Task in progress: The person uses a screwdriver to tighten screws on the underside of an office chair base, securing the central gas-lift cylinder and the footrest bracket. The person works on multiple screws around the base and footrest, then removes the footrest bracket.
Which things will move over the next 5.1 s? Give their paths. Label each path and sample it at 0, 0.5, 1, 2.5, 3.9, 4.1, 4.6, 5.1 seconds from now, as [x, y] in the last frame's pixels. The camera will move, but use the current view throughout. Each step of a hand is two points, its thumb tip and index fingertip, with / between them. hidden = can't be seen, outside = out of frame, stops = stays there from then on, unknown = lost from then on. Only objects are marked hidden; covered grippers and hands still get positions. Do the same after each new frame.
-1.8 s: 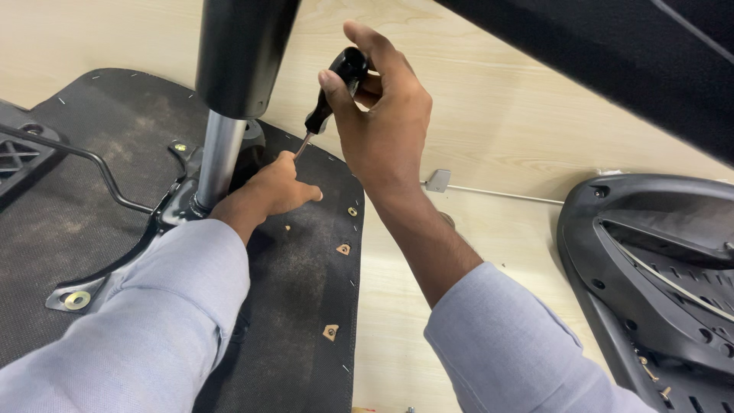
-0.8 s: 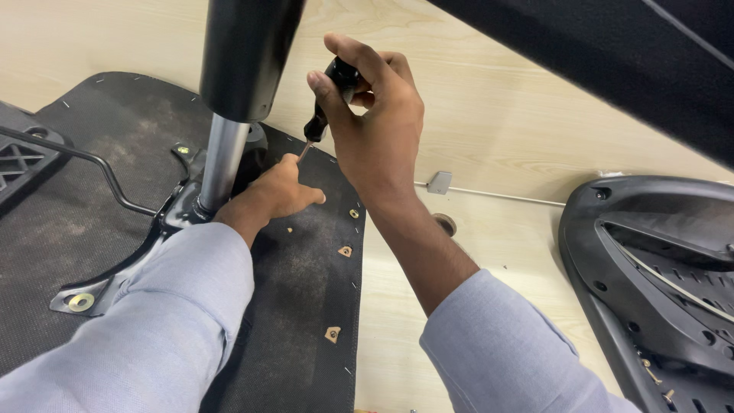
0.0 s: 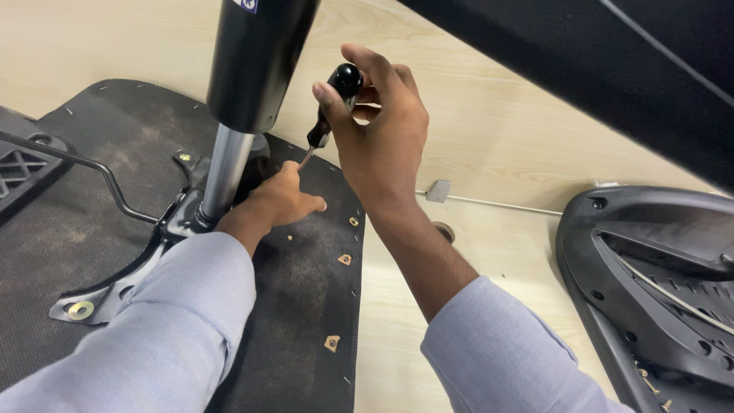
large black-handled screwdriver: [322, 127] [320, 130] [332, 127] [406, 210] [455, 289] [480, 320] [543, 399] [665, 404]
small metal screw: hidden hidden hidden hidden [347, 276] [384, 291] [488, 334] [608, 383]
left hand: [321, 206]/[292, 169] [321, 209]/[291, 166] [292, 201]/[288, 182] [302, 179]/[302, 177] [368, 240]/[368, 242] [389, 255]/[386, 261] [471, 328]/[467, 332] [621, 375]/[597, 374]
right hand: [317, 87]/[344, 47] [317, 85]/[340, 68] [351, 89]/[363, 49] [440, 211]/[452, 210] [478, 315]/[470, 315] [465, 350]/[459, 326] [511, 388]/[505, 385] [630, 390]/[616, 386]

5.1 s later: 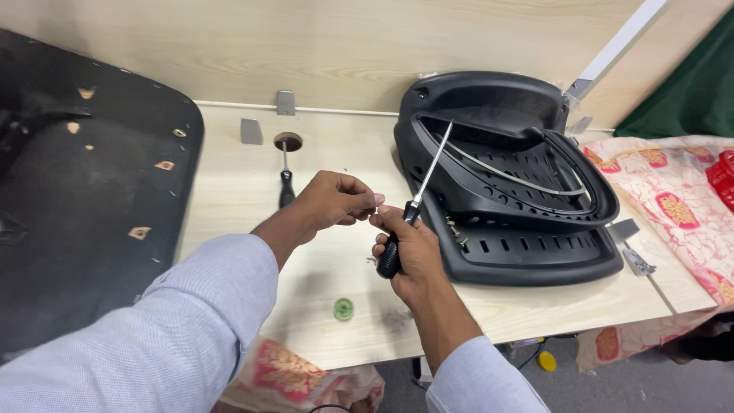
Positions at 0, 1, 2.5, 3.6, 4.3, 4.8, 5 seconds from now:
large black-handled screwdriver: [409, 215] [458, 199] [286, 211] [146, 239] outside outside outside
left hand: [381, 201]/[372, 207] [425, 212]/[423, 207] [247, 192]/[247, 189] [79, 189]/[67, 159] outside outside outside
right hand: [384, 208]/[383, 211] [432, 207]/[435, 208] [276, 233]/[276, 232] [157, 248]/[140, 264] outside outside outside

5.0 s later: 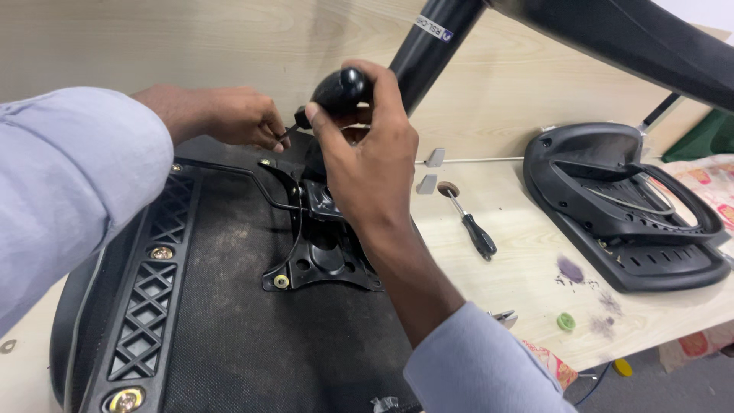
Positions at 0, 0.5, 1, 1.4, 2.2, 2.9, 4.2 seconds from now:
large black-handled screwdriver: [310, 115] [299, 84] [310, 77] [306, 83] stops
left hand: [279, 150]/[284, 149] [268, 162]/[277, 163] [273, 153]/[277, 152] [275, 163]/[279, 160] [271, 162]/[274, 161] [269, 155]/[288, 155] [308, 90]/[320, 80]
right hand: [314, 108]/[342, 70] [296, 40]/outside [317, 37]/outside [309, 45]/outside [308, 45]/outside [299, 20]/outside [303, 31]/[331, 7]

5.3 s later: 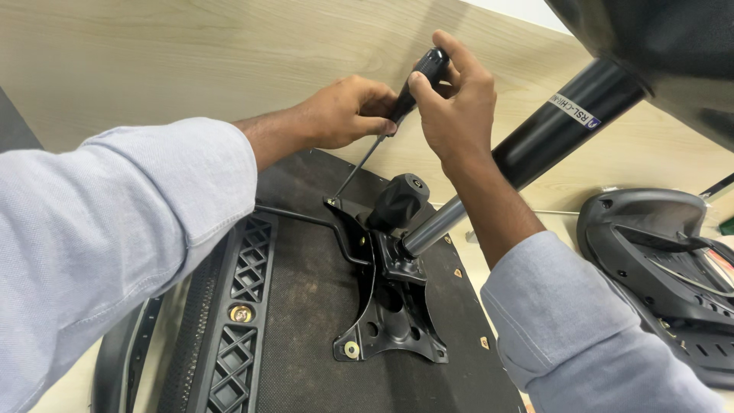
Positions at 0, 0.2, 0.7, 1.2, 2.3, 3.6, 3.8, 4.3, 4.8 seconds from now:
left hand: [392, 127]/[399, 111] [399, 135]/[395, 114] [376, 157]/[373, 145] [325, 133]/[329, 127] [322, 147]/[324, 143] [314, 181]/[343, 186] [313, 170]/[342, 176] [295, 188]/[342, 189] [303, 199]/[341, 187]
right hand: [416, 75]/[436, 34] [418, 68]/[428, 46] [425, 74]/[438, 42] [425, 76]/[437, 48] [427, 77]/[436, 51] [412, 73]/[431, 47] [422, 78]/[465, 37] [412, 62]/[429, 40] [415, 72]/[435, 51]

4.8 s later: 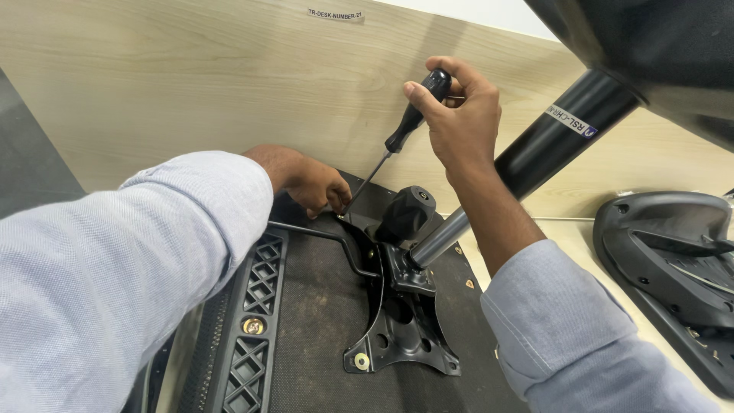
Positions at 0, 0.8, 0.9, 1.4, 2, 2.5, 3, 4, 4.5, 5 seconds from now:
left hand: [309, 215]/[345, 203] [337, 204]/[362, 189] [361, 187]/[381, 177] [379, 153]/[393, 139] [413, 142]/[413, 108] [406, 135]/[396, 112] [411, 138]/[396, 117] [407, 126]/[404, 128] [415, 144]/[392, 117] [399, 128]/[413, 125]
right hand: [409, 91]/[427, 70] [423, 88]/[428, 61] [415, 84]/[423, 64] [419, 83]/[432, 51] [418, 85]/[432, 48] [409, 85]/[426, 48] [410, 82]/[424, 54] [409, 80]/[422, 38] [413, 81]/[435, 49] [419, 87]/[437, 47]

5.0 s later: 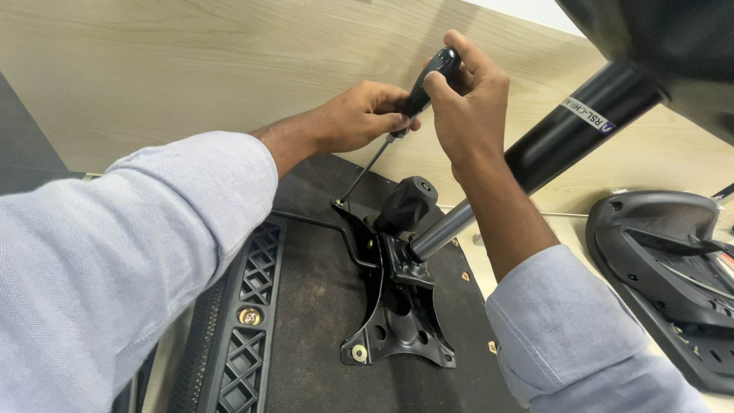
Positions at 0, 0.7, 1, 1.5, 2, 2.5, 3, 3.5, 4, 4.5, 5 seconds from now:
large black-handled screwdriver: [403, 123] [398, 119] [397, 121] [395, 121] [384, 114] [396, 116] [397, 116] [394, 115] [390, 113] [385, 115] [384, 114]
left hand: [408, 118]/[422, 115] [413, 120]/[415, 118] [414, 140]/[392, 116] [407, 125]/[407, 116] [411, 122]/[412, 97] [404, 124]/[405, 94] [403, 117]/[407, 115] [411, 120]/[408, 101] [400, 125]/[385, 107] [398, 129]/[385, 112] [390, 123]/[396, 108]
right hand: [432, 75]/[452, 34] [416, 65]/[434, 31] [416, 69]/[437, 34] [408, 63]/[420, 30] [393, 60]/[411, 17] [415, 57]/[426, 33] [419, 62]/[432, 24] [420, 54]/[428, 19] [416, 56]/[434, 18] [403, 56]/[419, 18] [391, 51]/[403, 18]

